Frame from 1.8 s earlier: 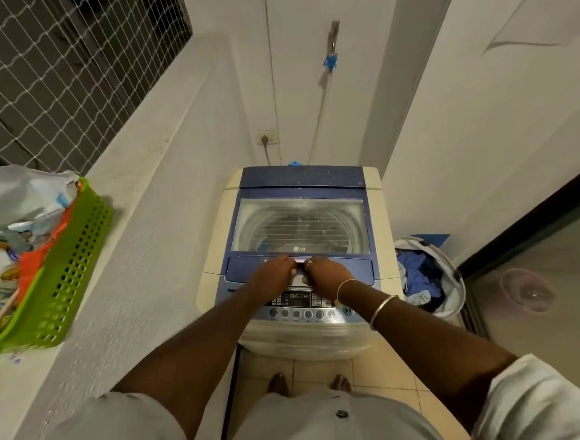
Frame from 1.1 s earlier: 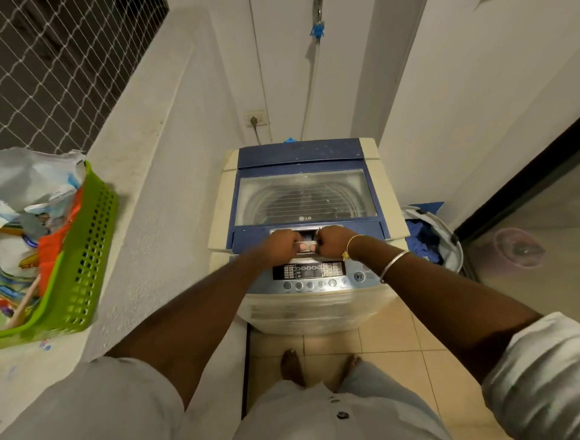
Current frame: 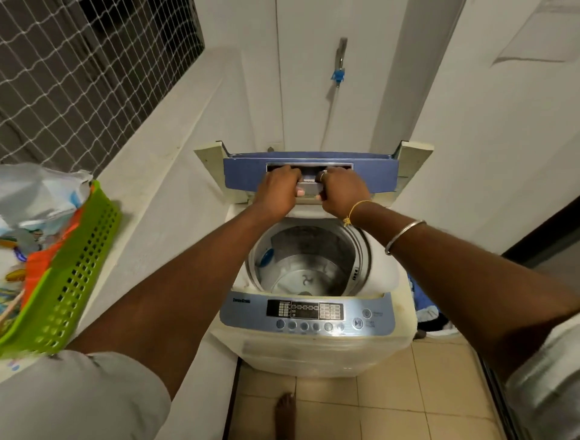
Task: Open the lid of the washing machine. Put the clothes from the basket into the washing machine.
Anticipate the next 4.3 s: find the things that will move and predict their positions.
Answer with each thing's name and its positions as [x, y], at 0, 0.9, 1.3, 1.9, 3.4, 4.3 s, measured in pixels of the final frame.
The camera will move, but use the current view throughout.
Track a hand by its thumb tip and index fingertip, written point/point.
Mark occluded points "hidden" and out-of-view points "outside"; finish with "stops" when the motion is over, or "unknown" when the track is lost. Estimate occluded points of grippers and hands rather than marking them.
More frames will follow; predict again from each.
blue and cream washing machine lid: [311, 173] [311, 161] stops
left hand: [296, 192]/[298, 181] [301, 155]/[301, 147] [302, 158]/[302, 148] [300, 170]/[299, 151] [437, 285]/[424, 259] [448, 264]/[447, 247]
right hand: [322, 195]/[320, 183] [323, 157]/[323, 150] [323, 163]/[322, 152] [341, 181]/[332, 152] [449, 295]/[459, 269] [471, 274]/[478, 254]

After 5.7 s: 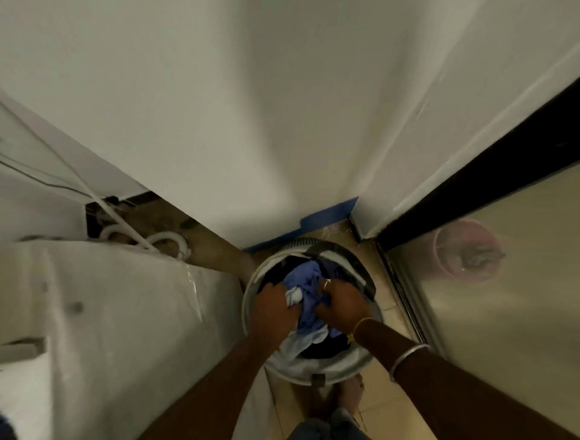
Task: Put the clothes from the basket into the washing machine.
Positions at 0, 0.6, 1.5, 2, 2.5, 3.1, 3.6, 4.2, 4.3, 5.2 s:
bundle of blue and white clothes: [304, 301] outside outside outside stops
black garment: hidden [300, 337] [300, 337] [300, 337] [300, 337] [300, 337] [309, 303] [310, 312] [310, 310] outside
left hand: [294, 302]/[287, 300] outside unknown
right hand: [319, 303]/[321, 295] outside unknown

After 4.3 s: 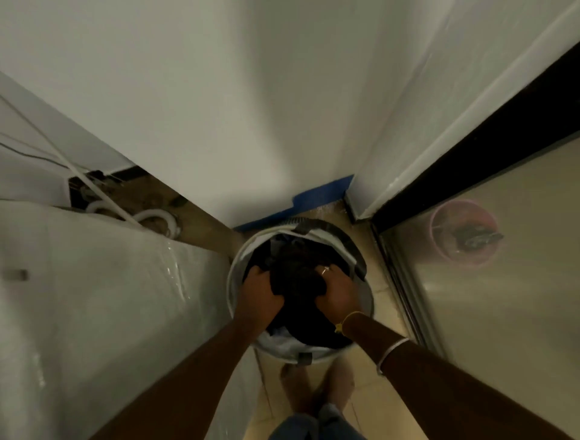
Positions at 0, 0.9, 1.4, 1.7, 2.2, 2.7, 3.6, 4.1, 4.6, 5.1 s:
black garment: [297, 289] hidden hidden outside outside stops
blue plaid shirt: hidden [230, 409] [230, 409] [230, 409] [230, 409] [230, 409] [291, 280] [285, 271] [275, 278] [269, 330]

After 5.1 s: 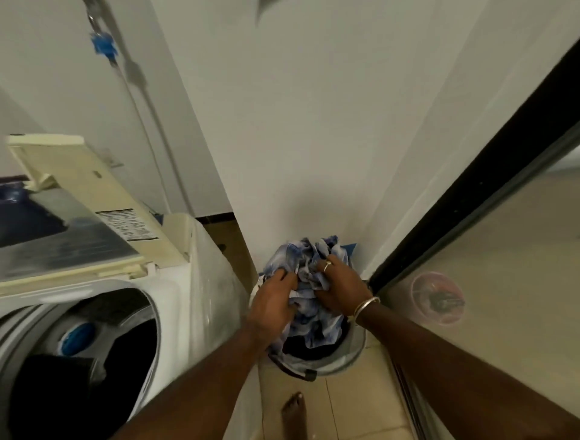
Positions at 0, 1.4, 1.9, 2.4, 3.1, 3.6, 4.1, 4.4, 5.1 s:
blue plaid shirt: [306, 289] hidden outside outside outside stops
off-white cloth: hidden outside [92, 420] [92, 420] [92, 420] [123, 396] [180, 353] [160, 351] [61, 341]

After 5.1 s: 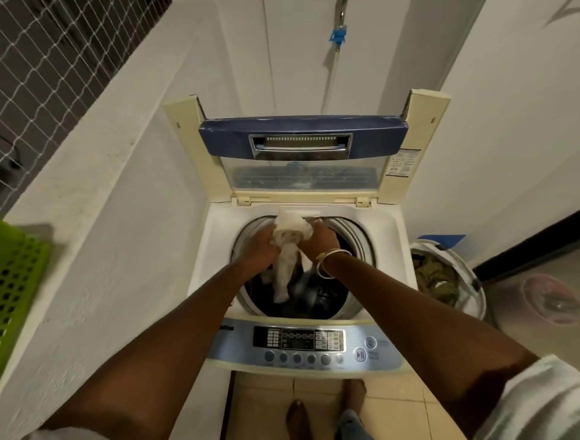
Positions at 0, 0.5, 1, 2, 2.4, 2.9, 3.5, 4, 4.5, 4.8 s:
off-white cloth: [289, 245] [287, 271] [286, 277] stops
olive brown garment: [435, 278] [435, 278] [435, 278] [437, 271] [414, 290] [437, 270] [484, 224] [468, 126] [309, 205] [295, 238]
left hand: [286, 240]/[281, 229] [288, 252]/[284, 239] [401, 214]/[396, 214] [438, 274]/[431, 270] [427, 292]/[410, 274] [446, 267]/[440, 266] [504, 224]/[497, 221] [501, 142]/[494, 121] [298, 225]/[296, 213] [285, 254]/[279, 229]
right hand: [301, 238]/[304, 223] [311, 256]/[320, 240] [410, 217]/[411, 232] [444, 273]/[451, 259] [422, 284]/[428, 273] [454, 268]/[451, 258] [531, 228]/[533, 209] [559, 146]/[565, 112] [326, 213]/[328, 191] [305, 249]/[306, 236]

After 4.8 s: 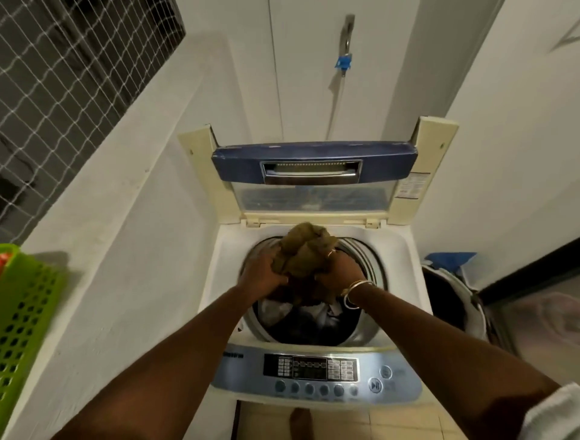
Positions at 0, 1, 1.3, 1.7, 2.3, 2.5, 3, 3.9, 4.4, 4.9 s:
olive brown garment: [304, 259] [302, 277] [302, 277] [302, 277] [302, 277] [302, 277] [302, 277] [302, 277] hidden hidden
grey-green garment: [400, 299] [400, 299] [400, 299] [403, 296] [392, 310] [411, 298] [466, 240] [385, 242] [314, 277] [314, 277]
left hand: [295, 279]/[288, 251] [472, 260]/[468, 253] [454, 274]/[442, 263] [413, 301]/[402, 279] [398, 298]/[394, 297] [425, 285]/[414, 285] [479, 216]/[480, 216] [388, 226]/[384, 220] [306, 262]/[304, 261] [421, 248]/[418, 255]
right hand: [315, 272]/[316, 259] [498, 261]/[499, 254] [477, 278]/[476, 267] [426, 296]/[425, 281] [414, 300]/[411, 299] [434, 291]/[434, 287] [489, 263]/[497, 242] [426, 230]/[407, 233] [340, 237]/[338, 253] [429, 238]/[424, 260]

